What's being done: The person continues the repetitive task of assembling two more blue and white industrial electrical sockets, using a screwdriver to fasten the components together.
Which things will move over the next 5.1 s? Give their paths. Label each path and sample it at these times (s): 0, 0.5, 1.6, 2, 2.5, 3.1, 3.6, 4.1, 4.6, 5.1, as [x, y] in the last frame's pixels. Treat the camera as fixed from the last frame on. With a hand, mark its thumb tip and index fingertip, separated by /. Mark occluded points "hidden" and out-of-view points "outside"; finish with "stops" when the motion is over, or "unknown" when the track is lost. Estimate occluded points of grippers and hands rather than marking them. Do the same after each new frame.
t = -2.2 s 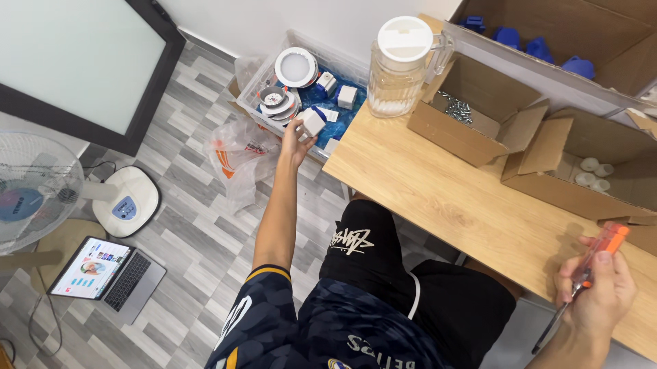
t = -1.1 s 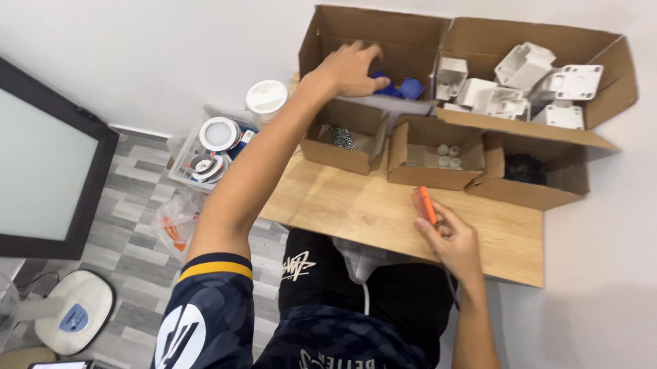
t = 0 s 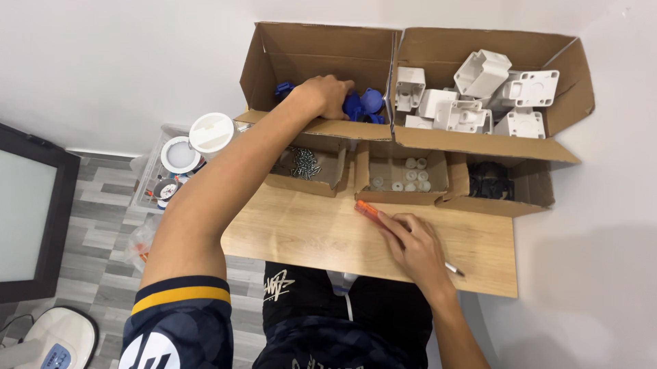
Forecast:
blue socket with black core: hidden [358, 81] [339, 229] [338, 230] [339, 229] [339, 231] [348, 239] [353, 239] [352, 235] [352, 230]
black rubber gasket: hidden hidden hidden hidden hidden [519, 179] [523, 184] [506, 189] [390, 249] [358, 251]
left hand: [349, 118]/[349, 88] [349, 99]/[362, 60] [353, 236]/[345, 216] [355, 238]/[344, 217] [355, 238]/[343, 215] [356, 239]/[343, 216] [356, 258]/[347, 224] [361, 259]/[352, 226] [360, 263]/[345, 233] [350, 255]/[351, 258]
right hand: [383, 228]/[378, 216] [387, 228]/[381, 215] [490, 186]/[494, 178] [500, 186]/[492, 179] [510, 172]/[514, 171] [533, 180]/[528, 168] [540, 200]/[537, 188] [525, 190]/[524, 191] [413, 244]/[411, 242] [372, 262]/[377, 251]

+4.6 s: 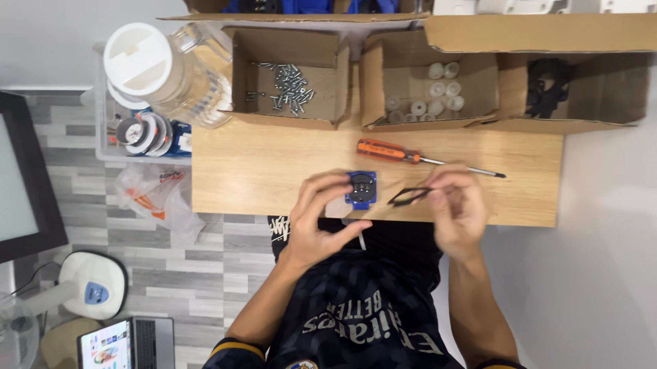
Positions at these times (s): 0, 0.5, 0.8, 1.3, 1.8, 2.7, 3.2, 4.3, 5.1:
black rubber gasket: [410, 196] [370, 206] [368, 198] [361, 189] [358, 186] [360, 184] [360, 184] [355, 192] [359, 192]
left hand: [373, 221]/[351, 186] [361, 217]/[363, 222] [362, 206]/[366, 209] [355, 196]/[359, 195] [353, 196]/[355, 196] [355, 196]/[358, 195] [351, 194]/[350, 190] [358, 214]/[340, 199] [360, 205]/[355, 171]
right hand: [440, 188]/[437, 185] [386, 214]/[393, 200] [378, 209]/[377, 204] [374, 197]/[368, 193] [370, 195]/[365, 192] [369, 193]/[364, 191] [367, 193]/[366, 190] [368, 205]/[367, 205] [360, 205]/[373, 194]

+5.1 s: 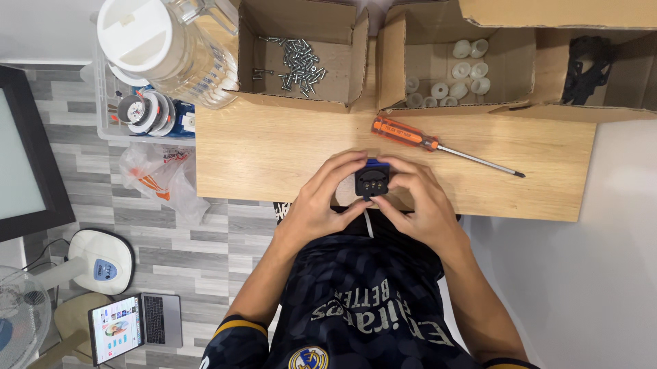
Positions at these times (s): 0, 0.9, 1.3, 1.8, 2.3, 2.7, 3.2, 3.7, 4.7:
blue socket with black core: [372, 179] [379, 183] [386, 188] [382, 192] [333, 171] [327, 162] [323, 158] [323, 165] [341, 174]
black rubber gasket: [372, 182] [379, 181] [386, 186] [382, 191] [334, 170] [328, 161] [325, 157] [324, 164] hidden
white socket housing: hidden hidden hidden outside outside outside [397, 187] [383, 180] [371, 169]
left hand: [372, 196]/[369, 161] [370, 178]/[373, 176] [376, 184]/[380, 179] [386, 203]/[400, 172] [350, 182]/[338, 150] [322, 179]/[326, 137] [337, 184]/[313, 126] [341, 194]/[308, 145] [347, 200]/[329, 147]
right hand: [372, 195]/[386, 185] [393, 180]/[387, 171] [397, 179]/[398, 176] [403, 188]/[405, 176] outside outside [392, 211]/[418, 156] [368, 198]/[394, 155] [365, 185]/[387, 150]

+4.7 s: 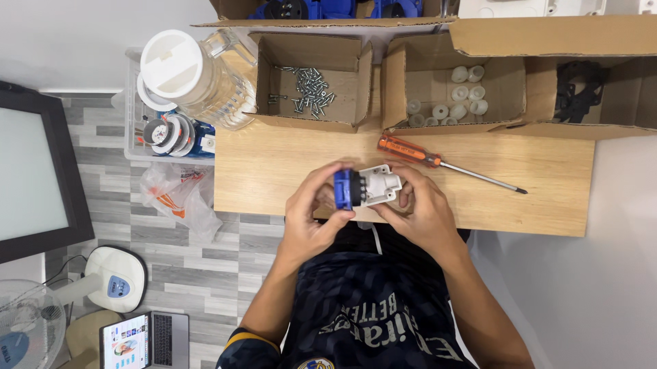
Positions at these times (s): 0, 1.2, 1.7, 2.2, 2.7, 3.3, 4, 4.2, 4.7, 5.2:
blue socket with black core: [349, 189] [376, 186] [374, 187] [372, 188] [370, 188] [372, 188] [366, 190] [366, 191] [366, 192] [364, 199]
small white plastic cap: hidden hidden hidden hidden hidden [469, 113] [413, 197] [405, 194] [398, 193] [397, 192]
left hand: [355, 212]/[338, 164] [391, 199]/[379, 171] [391, 203]/[384, 175] [390, 208]/[378, 178] [389, 207]/[377, 178] [389, 206]/[377, 178] [381, 209]/[371, 177] [381, 209]/[371, 178] [381, 211]/[373, 180] [379, 214]/[371, 191]
right hand: [373, 200]/[393, 167] [381, 201]/[394, 164] [377, 207]/[382, 159] [447, 95]/[456, 81] [466, 106]/[461, 105] [468, 118]/[473, 114] [404, 204]/[413, 196] [403, 200]/[405, 193] [401, 196]/[397, 193] [394, 197]/[395, 185]

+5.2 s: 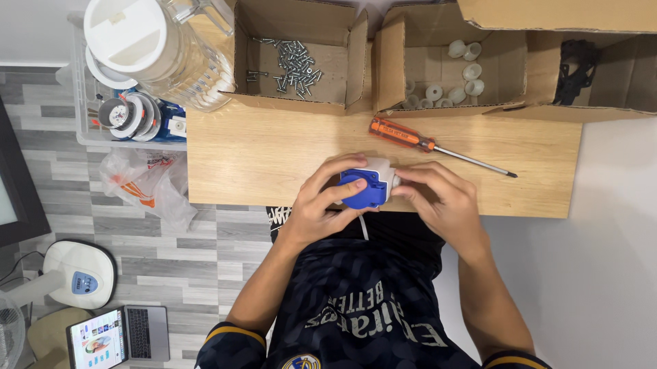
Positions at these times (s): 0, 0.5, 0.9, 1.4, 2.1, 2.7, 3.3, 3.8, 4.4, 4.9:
orange-handled screwdriver: [435, 148] [435, 148] [435, 148] [435, 148] [435, 148] [435, 148] [435, 150] [449, 175] [459, 112] [384, 82]
blue socket with black core: [362, 190] [364, 191] [365, 193] [352, 202] [366, 248] [367, 256] [333, 204] [334, 190] [376, 177] [381, 170]
white socket housing: [376, 174] [377, 176] [375, 176] [373, 196] [369, 218] [370, 225] [340, 182] [334, 186] [372, 177] [377, 171]
small white plastic cap: [395, 180] [397, 182] [394, 189] [391, 197] hidden hidden hidden hidden hidden hidden
left hand: [378, 206]/[371, 181] [380, 204]/[374, 182] [379, 203]/[375, 185] [372, 223]/[358, 189] [370, 251]/[373, 261] [373, 259]/[378, 268] [351, 208]/[344, 200] [359, 206]/[340, 180] [393, 197]/[385, 167] [392, 190]/[391, 159]
right hand: [391, 186]/[393, 173] [397, 197]/[401, 168] [397, 179]/[395, 177] [386, 210]/[396, 196] [405, 205]/[399, 231] [415, 216]/[396, 239] [392, 151]/[414, 132] [430, 190]/[450, 155] [527, 140]/[536, 102] [412, 95]/[448, 63]

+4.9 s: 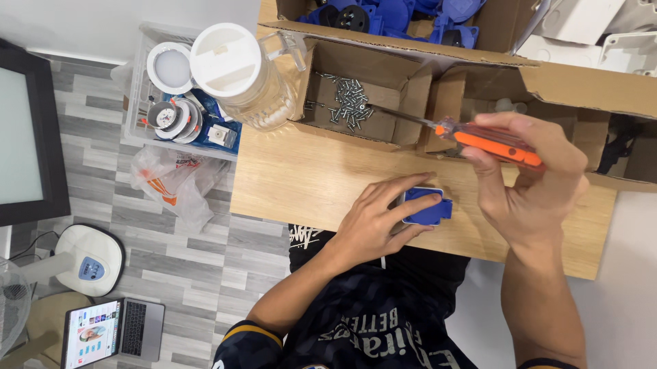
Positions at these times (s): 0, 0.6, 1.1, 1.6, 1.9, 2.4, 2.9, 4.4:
orange-handled screwdriver: [437, 126] [434, 126] [440, 130] [540, 196] [512, 223] [502, 224] [494, 227] [496, 227]
blue socket with black core: [425, 206] [428, 210] [431, 213] [431, 219] stops
white socket housing: [421, 206] [424, 210] [427, 214] [424, 220] stops
small silver screw: hidden hidden hidden [395, 138] [383, 175] [387, 183] [379, 190] [380, 198]
left hand: [431, 226]/[437, 197] [435, 228]/[438, 199] [436, 230]/[441, 201] [395, 217]/[383, 183] [379, 195]/[365, 166] [386, 182]/[389, 177] [375, 194]/[377, 183] [375, 201]/[378, 193]
right hand: [473, 146]/[516, 126] [467, 143]/[507, 130] [475, 153]/[516, 141] [619, 255]/outside [584, 267]/[627, 260] [562, 259]/[595, 255] [553, 264]/[588, 260] [556, 263]/[598, 247]

